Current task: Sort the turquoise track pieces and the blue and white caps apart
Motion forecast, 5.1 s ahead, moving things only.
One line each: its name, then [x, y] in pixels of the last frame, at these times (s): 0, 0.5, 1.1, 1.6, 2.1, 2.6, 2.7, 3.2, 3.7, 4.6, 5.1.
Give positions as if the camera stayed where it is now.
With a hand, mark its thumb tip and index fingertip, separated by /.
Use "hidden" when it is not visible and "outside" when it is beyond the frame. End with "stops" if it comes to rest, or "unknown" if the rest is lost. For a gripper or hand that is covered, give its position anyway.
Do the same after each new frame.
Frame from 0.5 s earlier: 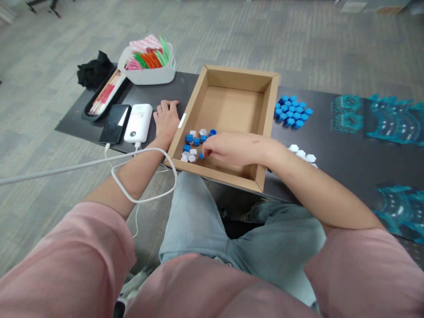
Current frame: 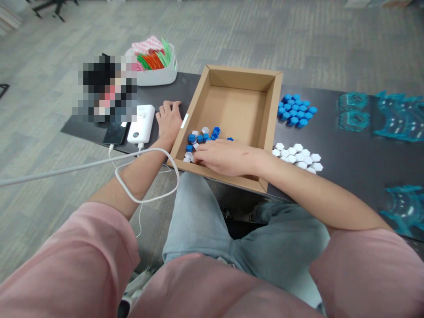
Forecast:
blue hexagonal cap: [230, 140] [230, 140] [230, 140] [225, 144] [330, 76] [319, 118] [316, 118] [311, 122] [315, 120] hidden hidden
white hexagonal cap: [231, 148] [231, 148] [231, 148] [231, 148] [231, 148] [231, 148] [231, 148] [231, 148] [231, 148] [231, 148] [236, 136]
left hand: [187, 117]/[181, 102] [184, 115]/[180, 103] [181, 114]/[179, 103] [180, 113]/[178, 103] [180, 112]/[178, 104] [178, 111]/[176, 104] [178, 111]/[177, 104] [179, 111]/[176, 103] [179, 111]/[177, 105] [179, 112]/[178, 103] [184, 114]/[181, 103]
right hand: [200, 162]/[199, 168] [189, 161]/[190, 168] [223, 140]/[224, 135] [223, 149]/[218, 148] [309, 91]/[302, 82] [311, 125]/[312, 117] [312, 126]/[311, 114] [305, 126]/[304, 121] [312, 121]/[307, 117] [287, 118]/[283, 109] [238, 140]/[229, 135]

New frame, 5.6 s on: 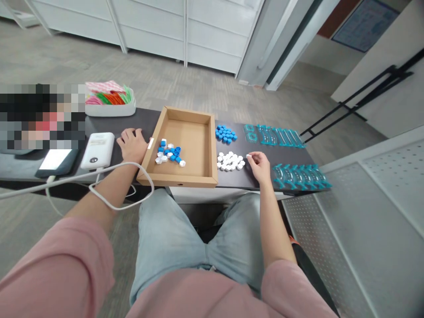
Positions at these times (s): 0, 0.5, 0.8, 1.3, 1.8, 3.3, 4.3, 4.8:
white hexagonal cap: [182, 163] [182, 163] [182, 163] [182, 163] [184, 163] [244, 167] hidden hidden
right hand: [248, 155]/[247, 155] [247, 157]/[248, 154] [243, 157]/[245, 152] [213, 157]/[210, 157] [185, 166]/[184, 164] [241, 169]/[242, 167] [198, 162]/[195, 159] [180, 161]/[171, 161]

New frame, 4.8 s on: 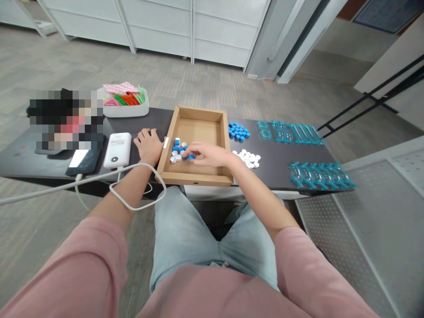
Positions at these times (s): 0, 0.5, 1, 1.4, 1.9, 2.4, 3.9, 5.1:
blue hexagonal cap: [191, 157] [246, 132] [249, 135] [245, 140] [244, 141] [248, 137] [246, 133] hidden
blue hexagonal cap: [191, 148] [191, 148] [191, 148] [191, 148] [191, 148] [191, 148] [191, 148] [199, 151]
left hand: [163, 138]/[156, 131] [156, 136]/[153, 131] [153, 135]/[150, 132] [155, 135]/[151, 131] [152, 135]/[149, 132] [152, 135]/[148, 131] [154, 135]/[151, 132] [163, 138]/[156, 131]
right hand: [194, 160]/[186, 160] [244, 135]/[245, 130] [247, 133]/[246, 131] [244, 140]/[246, 140] [242, 145]/[241, 141] [244, 140]/[243, 136] [246, 139]/[244, 136] [197, 153]/[193, 152]

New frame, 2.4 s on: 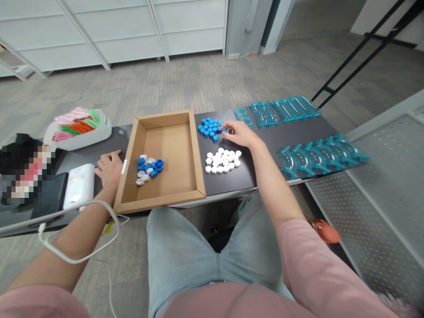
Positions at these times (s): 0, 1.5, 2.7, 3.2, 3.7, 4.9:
blue hexagonal cap: [160, 163] [160, 163] [166, 165] [230, 120] [220, 134] hidden
left hand: [119, 157]/[118, 153] [120, 158]/[120, 153] [131, 158]/[124, 151] [121, 159]/[120, 153] [119, 158]/[117, 153] [126, 158]/[122, 151]
right hand: [221, 135]/[220, 132] [222, 134]/[221, 131] [164, 168]/[160, 167] [224, 113]/[225, 118] [221, 136]/[222, 133] [197, 137]/[198, 136]

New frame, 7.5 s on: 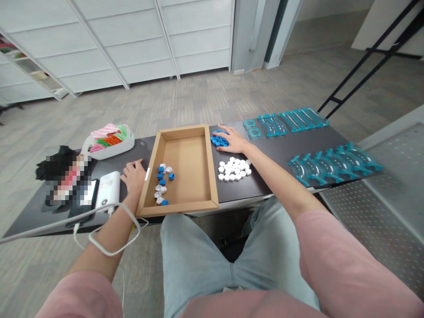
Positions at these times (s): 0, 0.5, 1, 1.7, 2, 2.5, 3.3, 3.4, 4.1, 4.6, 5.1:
blue hexagonal cap: [172, 177] [172, 177] [172, 177] [172, 177] [172, 177] [172, 177] [171, 182] [172, 186] [234, 123] [232, 129] hidden
right hand: [217, 149]/[212, 135] [218, 145]/[214, 135] [216, 127]/[214, 124] [219, 123]/[219, 120] [223, 123]/[225, 122] [225, 122]/[224, 125] [175, 184]/[171, 187] [178, 187]/[172, 191] [236, 127]/[232, 124] [239, 125]/[231, 121] [177, 160]/[174, 157]

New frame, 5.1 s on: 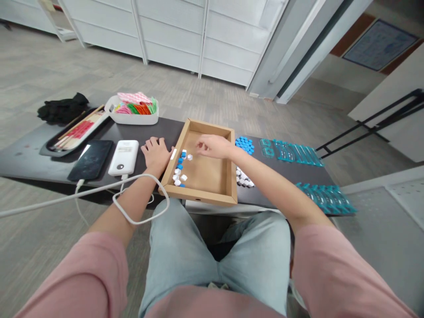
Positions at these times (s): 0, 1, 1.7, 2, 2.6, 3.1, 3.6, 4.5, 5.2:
blue hexagonal cap: [184, 155] [255, 144] [253, 144] hidden hidden hidden hidden hidden hidden
white hexagonal cap: [190, 157] [190, 157] [190, 157] [190, 157] [198, 165] [269, 178] [262, 181] hidden hidden
white hexagonal cap: [184, 178] [184, 178] [184, 178] [184, 178] [184, 178] [184, 178] [184, 178] [182, 180] [268, 170]
left hand: [170, 148]/[164, 141] [167, 146]/[161, 141] [167, 146]/[161, 141] [169, 147]/[164, 141] [171, 147]/[162, 141] [164, 144]/[160, 141] [161, 144]/[160, 141] [169, 147]/[164, 140] [162, 144]/[160, 141]
right hand: [199, 151]/[196, 147] [256, 147]/[252, 144] [256, 145]/[251, 139] [217, 150]/[214, 148] [197, 167]/[190, 167] [268, 175]/[270, 178] [267, 180]/[269, 180] [183, 181]/[181, 183] [266, 168]/[266, 168]

